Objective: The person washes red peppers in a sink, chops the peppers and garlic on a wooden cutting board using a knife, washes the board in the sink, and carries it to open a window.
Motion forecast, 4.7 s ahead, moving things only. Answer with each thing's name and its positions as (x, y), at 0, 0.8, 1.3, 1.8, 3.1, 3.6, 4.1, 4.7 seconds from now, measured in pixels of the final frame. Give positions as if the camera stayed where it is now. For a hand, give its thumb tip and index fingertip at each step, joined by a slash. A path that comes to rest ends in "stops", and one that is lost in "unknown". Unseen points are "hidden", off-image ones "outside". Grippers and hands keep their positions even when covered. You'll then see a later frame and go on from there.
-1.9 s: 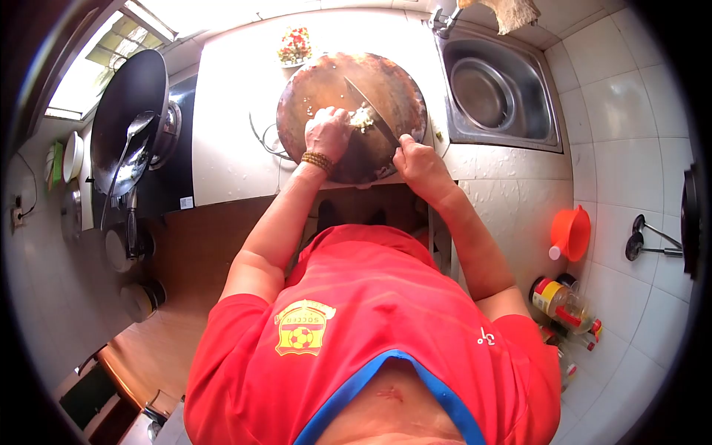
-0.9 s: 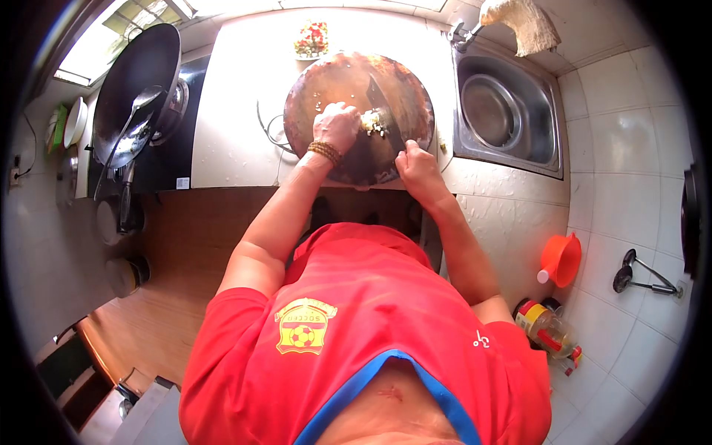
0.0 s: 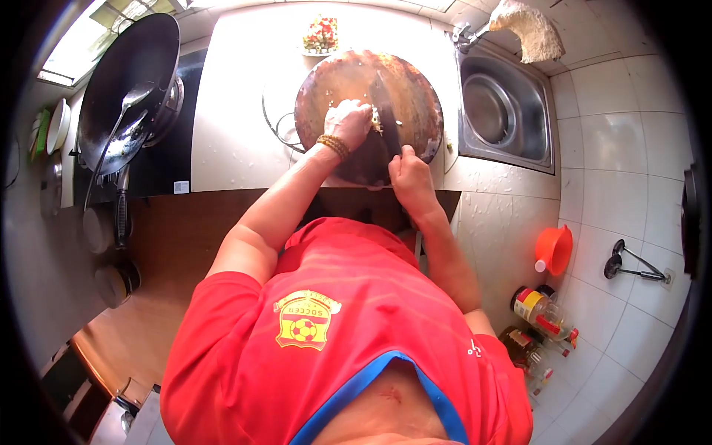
steel cleaver: (386, 115) (376, 122) (399, 123) (417, 133) (410, 162) (432, 153) (400, 140) (355, 42)
pile of chopped garlic: (376, 120) (381, 123) (378, 125) (383, 128) (392, 123) (387, 123) hidden hidden
left hand: (370, 120)/(365, 118) (358, 119)/(353, 119) (370, 126)/(372, 118) (370, 143)/(380, 114) (389, 140)/(391, 120) (371, 122)/(374, 101) (383, 122)/(374, 102) (340, 16)/(334, 11)
right hand: (396, 156)/(402, 160) (391, 161)/(397, 163) (407, 161)/(410, 160) (428, 164)/(424, 167) (442, 191)/(450, 177) (437, 182)/(436, 189) (397, 177)/(395, 182) (354, 60)/(352, 65)

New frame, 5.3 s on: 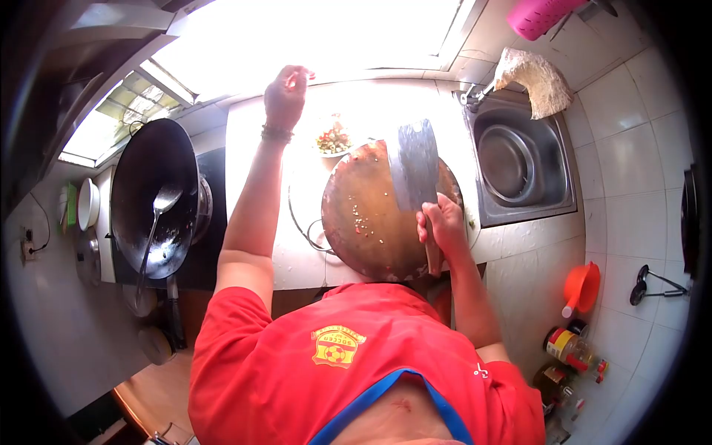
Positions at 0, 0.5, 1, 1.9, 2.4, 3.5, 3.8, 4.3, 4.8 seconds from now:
round wooden cutting board: (389, 211) (389, 211) (389, 211) (389, 211) (389, 211) (404, 219) (425, 223) (431, 204) (503, 169)
steel cleaver: (415, 169) (427, 201) (427, 204) (427, 205) (428, 204) (513, 276) (520, 283) stops
left hand: (315, 79)/(315, 76) (320, 103)/(322, 84) (325, 176)/(327, 171) (348, 157)/(345, 156) (304, 124)/(303, 117) (327, 236)/(326, 244) (346, 237)/(353, 232) (382, 222)/(380, 206) (471, 156)/(476, 155)
right hand: (424, 205)/(422, 209) (431, 238)/(436, 248) (426, 246)/(441, 237) (428, 260)/(440, 241) (428, 257)/(440, 239) (496, 310)/(510, 300) (503, 315)/(516, 306) (492, 246)/(477, 236) (532, 173)/(525, 175)

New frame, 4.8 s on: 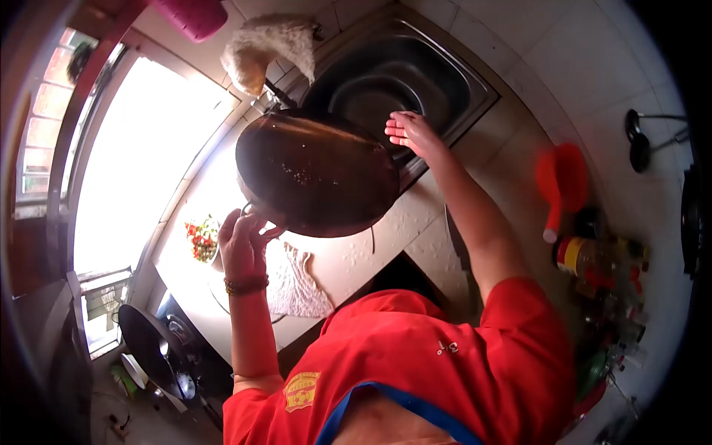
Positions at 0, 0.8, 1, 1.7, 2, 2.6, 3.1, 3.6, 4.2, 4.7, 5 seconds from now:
round wooden cutting board: (317, 172) (338, 137) (338, 139) (332, 139) (333, 139) (332, 145) (330, 148) (334, 146) (337, 153) (333, 195) (277, 289)
left hand: (247, 219)/(250, 214) (289, 169)/(294, 163) (284, 179)/(289, 172) (285, 188)/(287, 186) (282, 190)/(286, 187) (280, 201)/(283, 193) (280, 199)/(283, 194) (283, 204)/(283, 203) (276, 201)/(278, 205) (243, 344)/(252, 337) (233, 433)/(240, 424)
right hand: (394, 114)/(392, 120) (335, 134)/(324, 120) (374, 122)/(372, 121) (355, 116)/(352, 113) (385, 100)/(378, 105) (380, 113)/(377, 106) (356, 170)/(343, 150) (352, 132)/(345, 113) (380, 112)/(381, 126) (386, 184)/(368, 174) (323, 278)/(307, 260)

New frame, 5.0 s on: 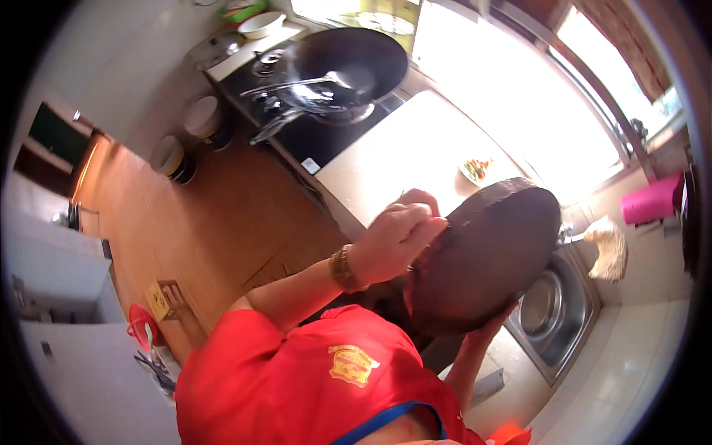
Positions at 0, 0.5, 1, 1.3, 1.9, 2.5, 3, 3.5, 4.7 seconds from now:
round wooden cutting board: (485, 257) (250, 261) (142, 261) (107, 262) (124, 255) (99, 208) (89, 187) (82, 169) (61, 140)
left hand: (438, 224)/(430, 230) (158, 293)/(168, 312) (102, 302)/(110, 311) (101, 263)/(107, 271) (115, 259)/(119, 264) (95, 215)/(96, 216) (86, 191)/(86, 191) (78, 173)/(77, 173) (59, 139)/(59, 138)
right hand: (517, 302)/(506, 282) (330, 238)/(309, 242) (174, 240)/(168, 249) (141, 171)/(135, 177) (159, 175)/(164, 175) (122, 159)/(124, 161) (110, 140)/(111, 142) (111, 132)/(111, 133) (64, 141)/(63, 138)

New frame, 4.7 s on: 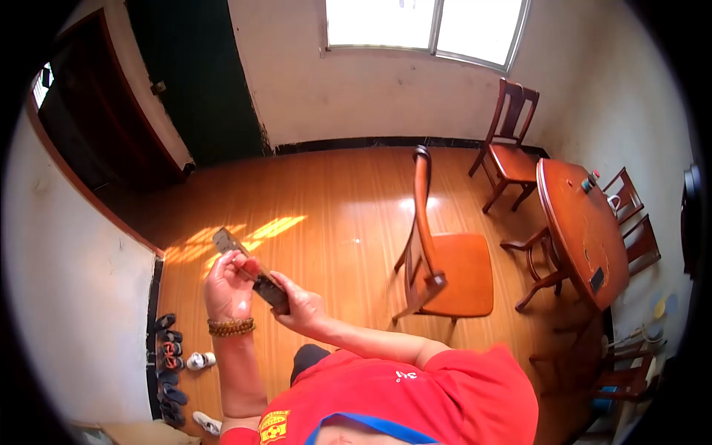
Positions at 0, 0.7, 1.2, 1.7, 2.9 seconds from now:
round wooden cutting board: (251, 271) (330, 106) (400, 71) (453, 69) (486, 60)
left hand: (226, 248)/(234, 250) (336, 87)/(340, 88) (403, 56)/(407, 58) (457, 49)/(458, 53) (508, 65)/(509, 64)
right hand: (276, 303)/(276, 268) (333, 121)/(345, 115) (401, 77)/(411, 80) (457, 71)/(463, 72) (485, 62)/(490, 61)

